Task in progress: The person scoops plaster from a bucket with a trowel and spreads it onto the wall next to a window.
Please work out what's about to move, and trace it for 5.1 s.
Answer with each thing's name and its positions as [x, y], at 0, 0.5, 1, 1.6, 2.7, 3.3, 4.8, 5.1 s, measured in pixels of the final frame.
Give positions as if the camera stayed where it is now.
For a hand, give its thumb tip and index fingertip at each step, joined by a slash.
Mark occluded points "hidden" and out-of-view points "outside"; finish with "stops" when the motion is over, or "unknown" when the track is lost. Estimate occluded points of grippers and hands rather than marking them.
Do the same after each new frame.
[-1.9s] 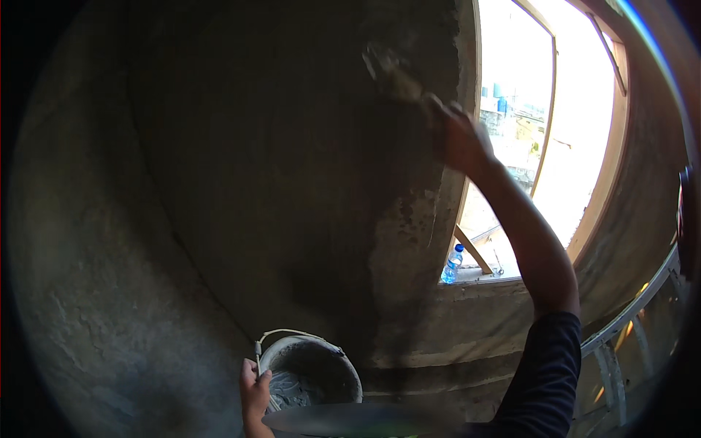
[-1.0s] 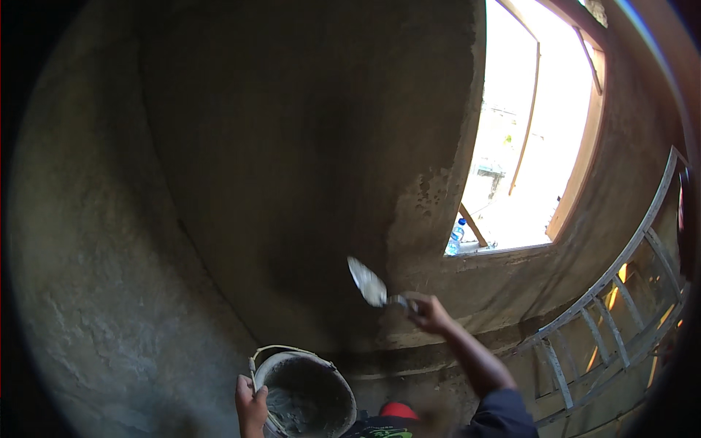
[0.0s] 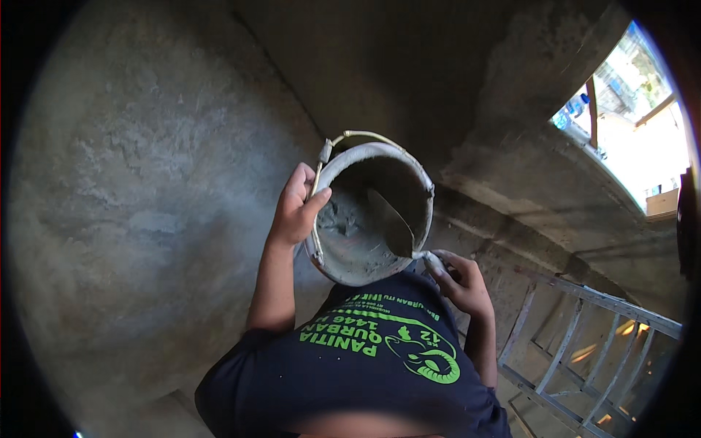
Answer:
plaster-coated bucket with handle: [369, 214] [379, 220] [373, 225] [360, 221] [365, 203] [389, 210] [373, 203] [372, 201]
pointed metal trowel: [405, 241] [367, 221] [351, 255] [395, 232] hidden hidden hidden hidden
left hand: [328, 191]/[317, 186] [328, 197]/[315, 191] [322, 205]/[307, 200] [313, 200]/[302, 200] [316, 189]/[304, 186] [328, 199]/[312, 193] [323, 191]/[312, 186] [324, 189]/[312, 186]
right hand: [434, 272]/[431, 259] [397, 240]/[398, 228] [391, 258]/[384, 249] [438, 244]/[426, 262] unknown

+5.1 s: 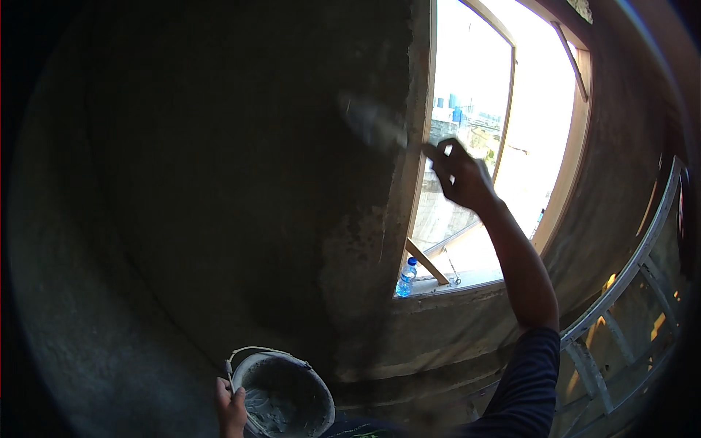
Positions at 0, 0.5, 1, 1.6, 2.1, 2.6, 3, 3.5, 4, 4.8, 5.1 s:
plaster-coated bucket with handle: [283, 395] [283, 395] [283, 397] [282, 397] [280, 395] [278, 395] [278, 395] [275, 396] [277, 396] [245, 406] [280, 408]
pointed metal trowel: [388, 130] [373, 129] [386, 28] [377, 68] [324, 193] [294, 130] [363, 34] [300, 230] [327, 286] [421, 435] [393, 389]
left hand: [242, 391]/[232, 390] [242, 392]/[232, 391] [243, 392]/[234, 390] [242, 392]/[234, 391] [241, 389]/[232, 390] [239, 392]/[230, 391] [240, 391]/[231, 389] [238, 391]/[229, 391] [240, 391]/[231, 388] [219, 403]/[209, 393] [240, 413]/[226, 407]
right hand: [438, 166]/[427, 148] [417, 155]/[397, 135] [415, 58]/[409, 30] [409, 109]/[402, 87] [367, 217]/[345, 201] [339, 162]/[329, 149] [377, 70]/[376, 51] [333, 250]/[316, 228] [348, 310]/[336, 290] outside [403, 404]/[412, 396]

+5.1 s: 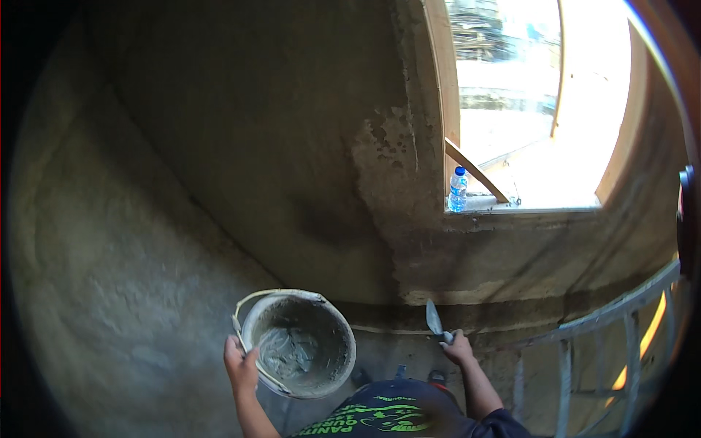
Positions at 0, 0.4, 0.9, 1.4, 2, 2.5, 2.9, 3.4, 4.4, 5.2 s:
plaster-coated bucket with handle: [298, 344] [359, 370] [371, 384] [360, 379] [358, 377] [350, 371] [335, 368] [317, 363] [323, 355] [324, 354]
pointed metal trowel: [436, 325] [443, 319] [424, 343] [383, 389] [360, 399] [356, 380] [383, 358] [412, 241] [414, 198] [392, 175]
left hand: [258, 349]/[245, 342] [310, 369]/[299, 367] [328, 387]/[315, 386] [322, 382]/[311, 382] [318, 387]/[306, 385] [311, 380]/[300, 380] [296, 371]/[285, 372] [276, 363]/[266, 360] stops
right hand: [442, 345]/[454, 337] [458, 344]/[456, 338] [454, 365]/[442, 350] [432, 384]/[420, 371] [400, 387]/[387, 381] [396, 379]/[390, 389] [424, 360]/[414, 370] [431, 286]/[421, 267] [447, 246]/[441, 216] [428, 228]/[423, 200]

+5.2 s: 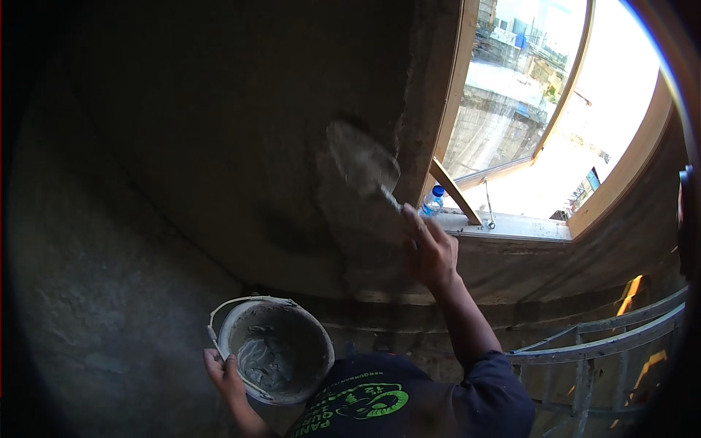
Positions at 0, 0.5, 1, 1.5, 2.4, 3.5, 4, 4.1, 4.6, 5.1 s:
pointed metal trowel: [375, 173] [377, 213] [363, 188] [403, 172] [364, 181] [283, 361] [288, 376] [281, 366] [288, 379] [332, 329]
right hand: [403, 237]/[405, 207] [402, 262]/[404, 233] [389, 234]/[387, 203] [413, 229]/[417, 200] [388, 229]/[384, 199] [311, 355]/[308, 346] [317, 365]/[316, 362] [314, 357]/[312, 355] [308, 362]/[304, 360] [370, 327]/[360, 338]

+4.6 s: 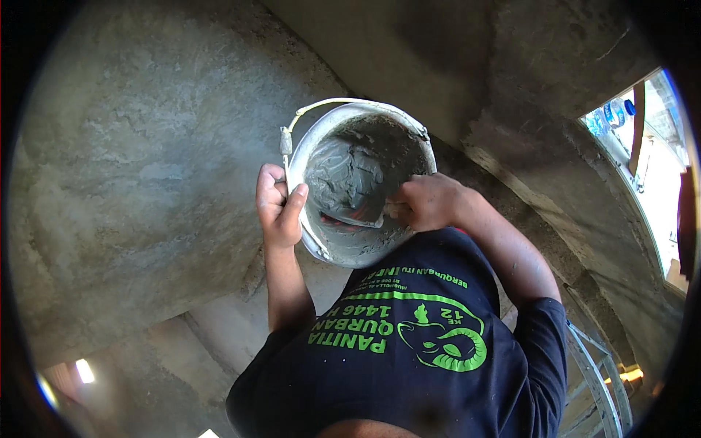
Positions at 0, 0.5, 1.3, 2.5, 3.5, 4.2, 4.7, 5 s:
pointed metal trowel: [367, 222] [453, 185] [594, 2] [617, 54] hidden hidden hidden outside
left hand: [302, 184]/[286, 179] [305, 181]/[293, 173] [304, 176]/[293, 169] [303, 177]/[292, 167] [305, 178]/[295, 169] [307, 175]/[297, 168] [307, 176]/[295, 168] [302, 178]/[289, 170]
right hand: [400, 211]/[395, 205] [499, 209]/[478, 212] [600, 96]/[618, 56] [617, 128]/[631, 100] unknown

